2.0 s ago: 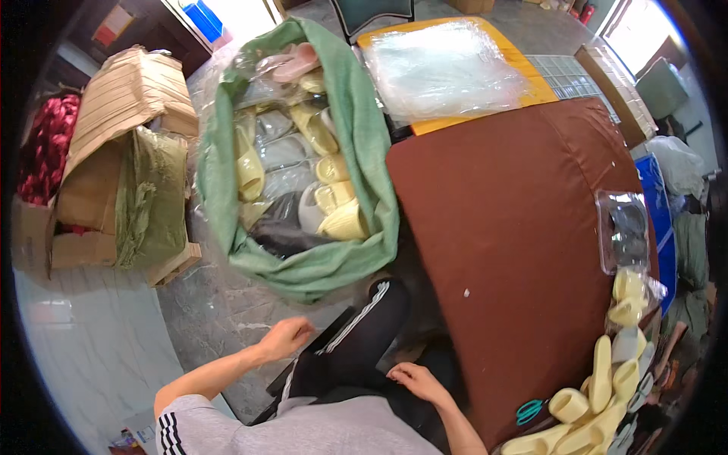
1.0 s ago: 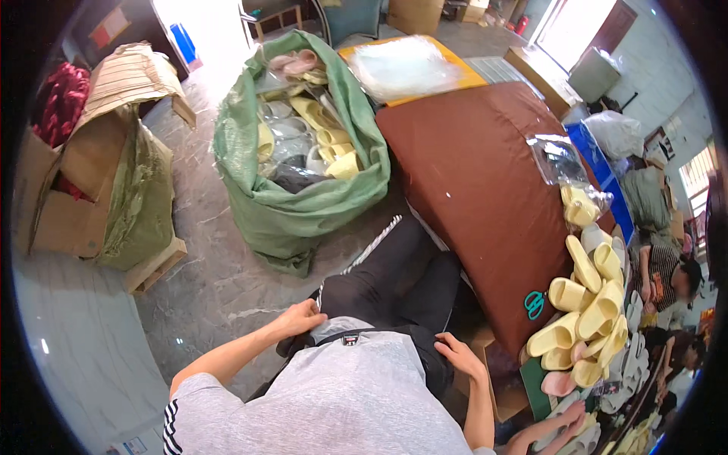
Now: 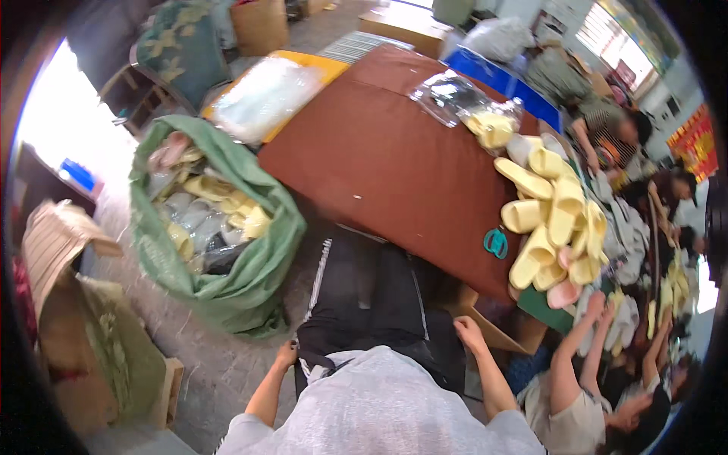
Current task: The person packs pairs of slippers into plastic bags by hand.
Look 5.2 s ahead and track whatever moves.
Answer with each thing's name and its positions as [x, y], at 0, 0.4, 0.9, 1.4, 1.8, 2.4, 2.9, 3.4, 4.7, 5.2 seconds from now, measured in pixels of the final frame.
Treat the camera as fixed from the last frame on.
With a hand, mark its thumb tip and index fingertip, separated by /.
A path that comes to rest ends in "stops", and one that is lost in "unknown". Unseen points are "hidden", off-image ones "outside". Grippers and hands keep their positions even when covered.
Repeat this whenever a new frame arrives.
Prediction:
pair of black slippers: [225, 257] [225, 257] [225, 257] [225, 257] [225, 257] [228, 243] [300, 127] [384, 178] [384, 194] [386, 204]
clear plastic bag: [225, 257] [225, 257] [225, 257] [225, 257] [225, 257] [221, 246] [302, 137] [386, 188] [393, 198] [394, 206]
left hand: [298, 347]/[294, 342] [306, 350]/[305, 358] [307, 359]/[302, 363] [297, 295]/[289, 293] [292, 272]/[292, 272] [209, 249]/[208, 239] [258, 151]/[264, 152] [357, 207]/[363, 216] [346, 195]/[342, 180] [329, 206]/[326, 193]
right hand: [454, 322]/[454, 322] [441, 326]/[454, 326] [446, 331]/[461, 341] [443, 308]/[452, 316] [442, 288]/[455, 298] [428, 277]/[427, 270] [401, 251]/[398, 238] [435, 234]/[431, 227] [406, 217]/[425, 197] [417, 221]/[419, 210]

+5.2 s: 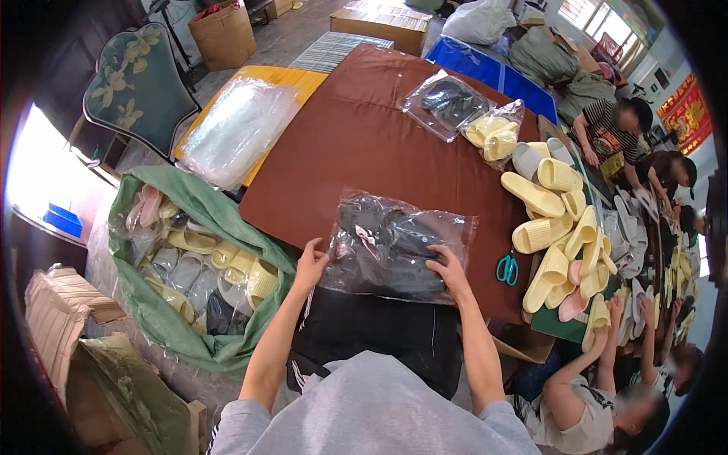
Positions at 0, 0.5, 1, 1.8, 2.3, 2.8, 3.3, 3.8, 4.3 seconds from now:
pair of black slippers: [389, 246] [396, 252] [436, 259] [585, 224] [581, 195] stops
clear plastic bag: [398, 247] [394, 253] [402, 247] [414, 240] [404, 237] [396, 238] [399, 239] [401, 249] [401, 249]
pair of yellow slippers: [258, 279] [258, 279] [258, 279] [258, 279] [258, 279] [258, 279] [258, 279] [265, 275] [205, 284]
clear plastic bag: [258, 279] [258, 279] [258, 279] [258, 279] [258, 279] [258, 279] [258, 279] [265, 275] [211, 280]
left hand: [328, 256]/[322, 240] [356, 217]/[354, 201] [363, 226]/[358, 203] [367, 238]/[366, 214] [366, 260]/[364, 233] [374, 225]/[366, 193] [283, 234]/[266, 221] [272, 297]/[261, 294] [188, 320]/[185, 303]
right hand: [425, 264]/[426, 249] [425, 270]/[430, 252] [467, 280]/[474, 270] [588, 261]/[592, 262] [491, 244]/[498, 230] [410, 236]/[415, 212] [420, 231]/[433, 208] [410, 251]/[411, 226] unknown

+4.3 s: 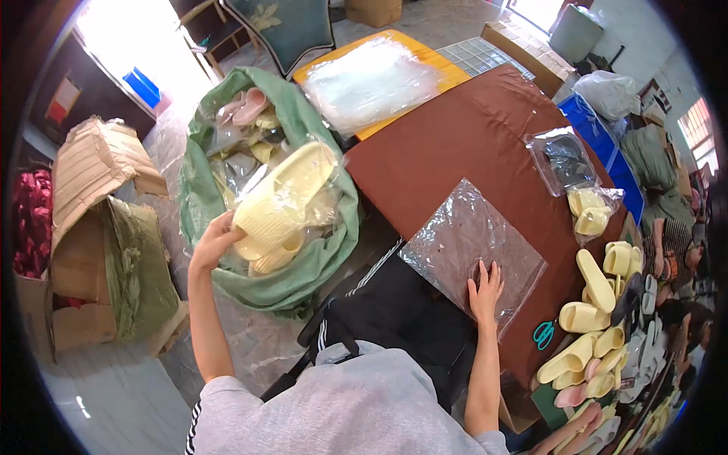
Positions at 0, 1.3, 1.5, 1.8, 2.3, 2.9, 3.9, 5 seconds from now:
pair of yellow slippers: [282, 207] [488, 254] [486, 259] [484, 258] [492, 260] [592, 348] [632, 307] [632, 307]
clear plastic bag: [290, 207] [487, 251] [486, 253] [489, 255] [493, 257] [488, 262] [477, 255] [477, 255]
pair of yellow slippers: [305, 198] [305, 198] [305, 198] [305, 198] [305, 198] [305, 198] [305, 198] [322, 148]
clear plastic bag: [306, 201] [306, 201] [306, 201] [306, 201] [306, 201] [306, 201] [306, 201] [356, 150]
left hand: [246, 232]/[250, 214] [436, 268]/[449, 238] [433, 274]/[451, 240] [430, 269]/[454, 240] [429, 266]/[444, 231] [436, 265]/[447, 245] [341, 218]/[326, 206] [245, 177]/[258, 161]

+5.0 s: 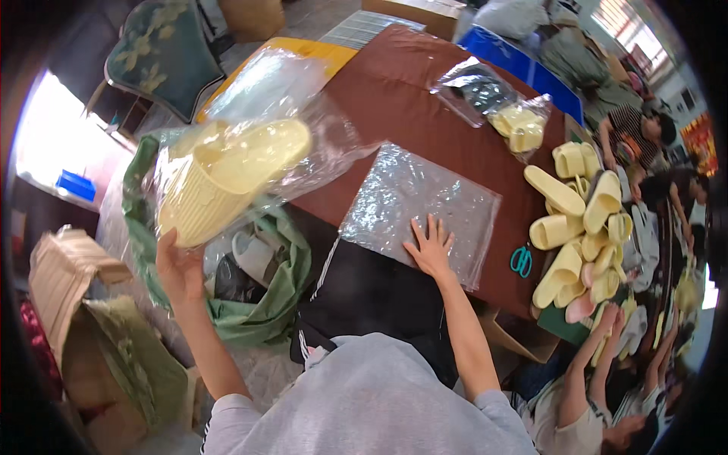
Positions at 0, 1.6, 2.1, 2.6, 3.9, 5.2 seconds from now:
pair of yellow slippers: [227, 176] [421, 210] [420, 208] [483, 233] [584, 223] [584, 223]
clear plastic bag: [256, 165] [436, 213] [431, 212] [425, 216] stops
pair of light grey slippers: [257, 255] [257, 255] [257, 255] [257, 255] [257, 255] [206, 196]
clear plastic bag: [257, 255] [257, 255] [257, 255] [257, 255] [257, 255] [199, 184]
left hand: [170, 230]/[178, 212] [371, 220]/[370, 199] [361, 215]/[359, 192] [378, 219]/[373, 193] [384, 219]/[389, 198] [148, 220]/[153, 212]
right hand: [408, 244]/[417, 221] [455, 221]/[467, 206] [446, 229]/[446, 218] [503, 256]/[505, 249] [429, 248]/[437, 224] [424, 251]/[437, 227]

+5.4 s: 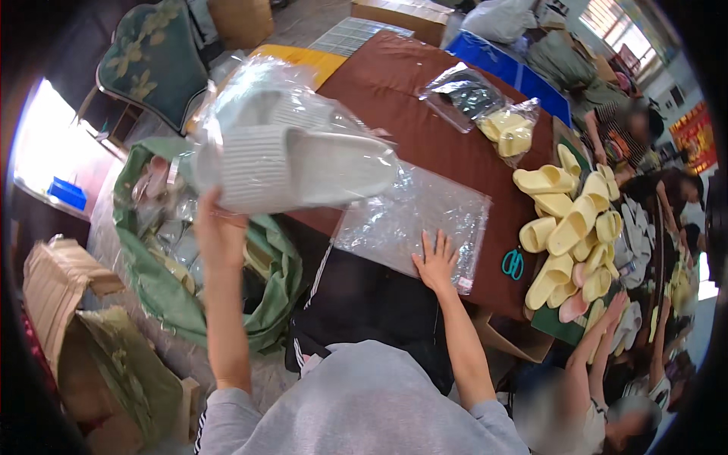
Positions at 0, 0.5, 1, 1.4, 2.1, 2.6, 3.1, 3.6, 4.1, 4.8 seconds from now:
pair of light grey slippers: [293, 154] [409, 224] [408, 225] [411, 227] [424, 228] [430, 230] [449, 239] [440, 239] [456, 253] [535, 269]
clear plastic bag: [290, 142] [405, 222] [408, 221] [410, 220] [419, 222] [415, 223] [414, 223] [413, 223] [411, 223] [417, 223]
left hand: [209, 192]/[218, 179] [349, 227]/[355, 224] [346, 224]/[358, 224] [344, 222]/[357, 222] [356, 225]/[354, 219] [379, 220]/[377, 197] unknown
right hand: [413, 256]/[426, 233] [479, 246]/[476, 237] [459, 230]/[469, 222] [454, 239]/[468, 213] [454, 245]/[464, 231] [464, 249]/[472, 239] [484, 253]/[487, 247] [476, 250]/[479, 244] [493, 267]/[497, 260] [555, 306]/[561, 302]

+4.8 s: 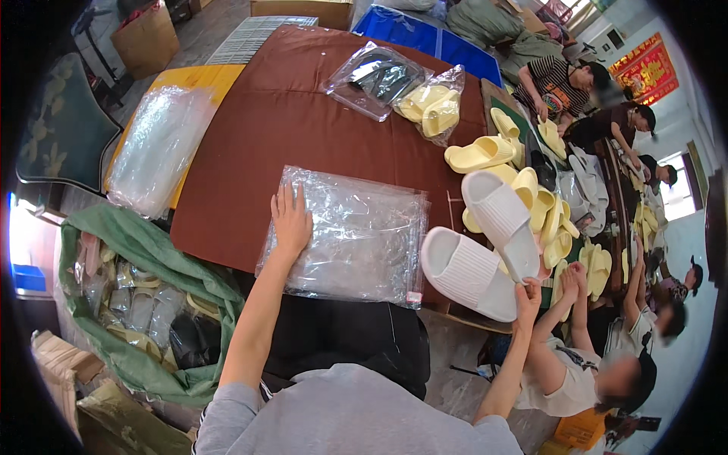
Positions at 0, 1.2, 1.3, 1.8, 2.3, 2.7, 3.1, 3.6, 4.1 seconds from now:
pair of light grey slippers: [487, 250] [552, 175] [556, 176] [550, 193] stops
left hand: [307, 211]/[298, 185] [311, 244]/[304, 220] [318, 242]/[311, 218] [322, 226]/[308, 185] [321, 219]/[303, 184] unknown
right hand: [515, 288]/[522, 282] [553, 213]/[562, 214] [558, 217]/[572, 217] [386, 194]/[385, 179] [395, 192]/[394, 178] [362, 231]/[371, 199] [377, 228]/[384, 197] [405, 236]/[419, 206] [352, 261]/[348, 234]

